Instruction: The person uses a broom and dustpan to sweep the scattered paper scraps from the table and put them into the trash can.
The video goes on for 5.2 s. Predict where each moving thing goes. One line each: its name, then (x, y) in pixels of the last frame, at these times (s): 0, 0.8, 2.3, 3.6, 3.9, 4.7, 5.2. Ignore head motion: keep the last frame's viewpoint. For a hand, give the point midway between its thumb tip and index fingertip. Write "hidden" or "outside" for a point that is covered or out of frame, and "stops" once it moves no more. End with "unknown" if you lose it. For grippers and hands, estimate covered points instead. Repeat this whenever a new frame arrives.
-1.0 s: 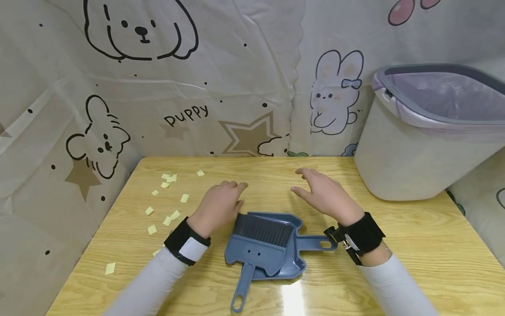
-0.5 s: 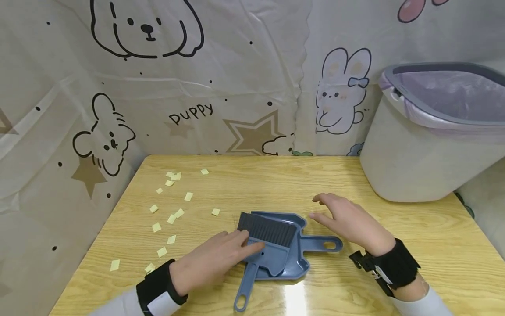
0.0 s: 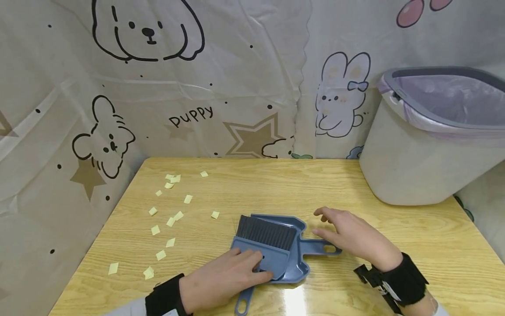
blue hand brush with black bristles: (263, 252) (264, 251) (218, 226) (205, 241) (203, 240) (124, 218) (96, 240)
left hand: (257, 279) (260, 292) (223, 221) (209, 224) (206, 223) (131, 199) (110, 216)
right hand: (305, 219) (304, 234) (306, 239) (297, 245) stops

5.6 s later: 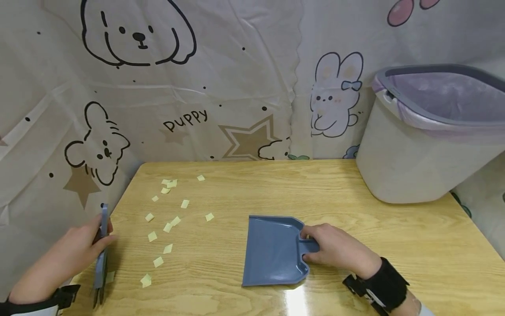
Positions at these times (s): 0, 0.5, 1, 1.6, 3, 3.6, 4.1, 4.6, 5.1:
blue hand brush with black bristles: (102, 256) (129, 255) (155, 253) (181, 250) (161, 245) (181, 247) (198, 246) (212, 245) (224, 246)
yellow paper scrap: (209, 217) (209, 217) (209, 217) (209, 217) (209, 217) (209, 217) (209, 217) (229, 218) (241, 217)
yellow paper scrap: (167, 227) (167, 227) (169, 226) (194, 228) (219, 230) (219, 230) (219, 230) (223, 229) (237, 231)
yellow paper scrap: (167, 248) (167, 248) (167, 248) (191, 244) (215, 244) (215, 244) (215, 244) (220, 242) (234, 244)
yellow paper scrap: (158, 262) (158, 262) (162, 259) (190, 253) (213, 252) (213, 252) (213, 252) (219, 252) (232, 253)
yellow paper scrap: (146, 281) (146, 281) (157, 279) (184, 276) (204, 274) (204, 274) (204, 274) (215, 276) (227, 277)
yellow paper scrap: (110, 276) (133, 275) (157, 270) (186, 265) (204, 263) (204, 263) (204, 263) (219, 266) (231, 267)
yellow paper scrap: hidden hidden hidden hidden hidden hidden hidden (224, 220) (238, 220)
left hand: (116, 231) (142, 232) (166, 232) (190, 233) (170, 224) (190, 229) (207, 229) (218, 230) (228, 231)

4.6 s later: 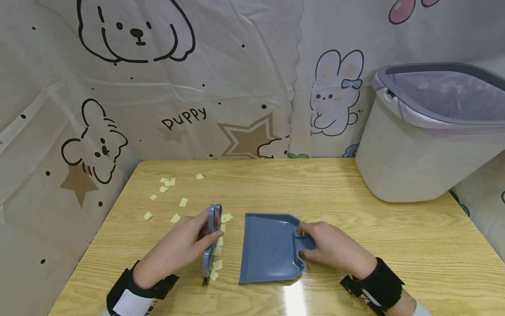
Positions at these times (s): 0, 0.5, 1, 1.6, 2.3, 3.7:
blue hand brush with black bristles: (211, 244) (223, 245) (234, 245) (207, 234) (215, 244) (210, 236)
blue plastic dustpan: (273, 248) (271, 248) (272, 248) (271, 249) (281, 250) (294, 203)
yellow paper scrap: (228, 217) (240, 217) (242, 216) stops
yellow paper scrap: (223, 228) (236, 230) (256, 232) (256, 233) (263, 234) (276, 187)
yellow paper scrap: (219, 241) (233, 243) (279, 245) (287, 250) (296, 249) (311, 209)
yellow paper scrap: (218, 251) (231, 252) (249, 254) (250, 255) (259, 257) (273, 208)
yellow paper scrap: (214, 276) (227, 276) (232, 277) (239, 278) stops
yellow paper scrap: (218, 265) (230, 266) (233, 267) (237, 267) (237, 267) (264, 217)
yellow paper scrap: (223, 219) (237, 219) stops
left hand: (217, 229) (227, 230) (233, 228) (212, 219) (221, 228) (212, 220)
right hand: (290, 241) (288, 242) (288, 243) (288, 243) (297, 240) (316, 203)

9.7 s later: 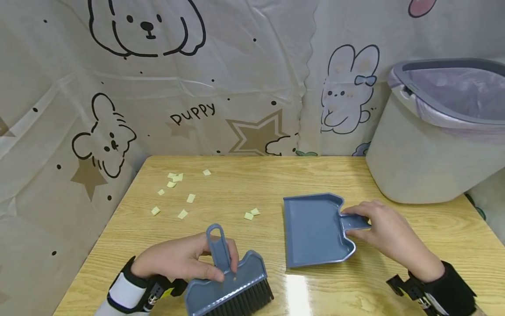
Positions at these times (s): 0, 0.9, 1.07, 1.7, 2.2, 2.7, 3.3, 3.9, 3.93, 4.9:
blue hand brush with black bristles: (229, 284) (220, 237) (217, 228) (216, 194) (241, 198) (236, 217) (199, 218) (214, 227) stops
blue plastic dustpan: (318, 230) (319, 234) (321, 233) (321, 233) (321, 233) (319, 233) (319, 233) (314, 233) (314, 233) (306, 234)
yellow paper scrap: (255, 212) (255, 212) (255, 212) (255, 212) (255, 212) (253, 224) (254, 229) stops
yellow paper scrap: (249, 216) (249, 216) (249, 216) (249, 216) (249, 216) (244, 224) (245, 230) stops
left hand: (225, 267) (217, 221) (215, 211) (218, 183) (235, 198) (228, 215) (206, 208) (219, 214) (221, 214) (220, 209)
right hand: (336, 221) (335, 223) (335, 224) (334, 225) (334, 225) (332, 225) (333, 225) (328, 224) (327, 224) (320, 226)

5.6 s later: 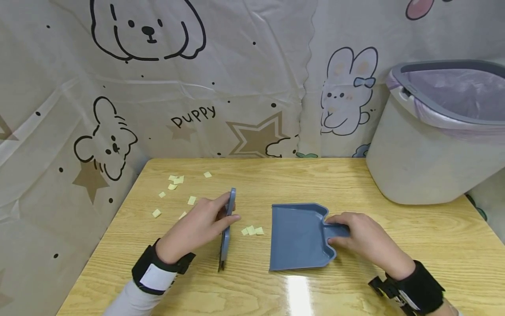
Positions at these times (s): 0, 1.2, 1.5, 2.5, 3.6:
blue hand brush with black bristles: (227, 229) (236, 224) (240, 229) (236, 222) (236, 225)
yellow paper scrap: (259, 231) (259, 231) (259, 231) (280, 231) hidden
yellow paper scrap: (245, 232) (245, 232) (245, 232) (269, 228) hidden
yellow paper scrap: (250, 230) (250, 230) (250, 230) (279, 223) hidden
left hand: (231, 215) (240, 210) (245, 213) (237, 205) (238, 208)

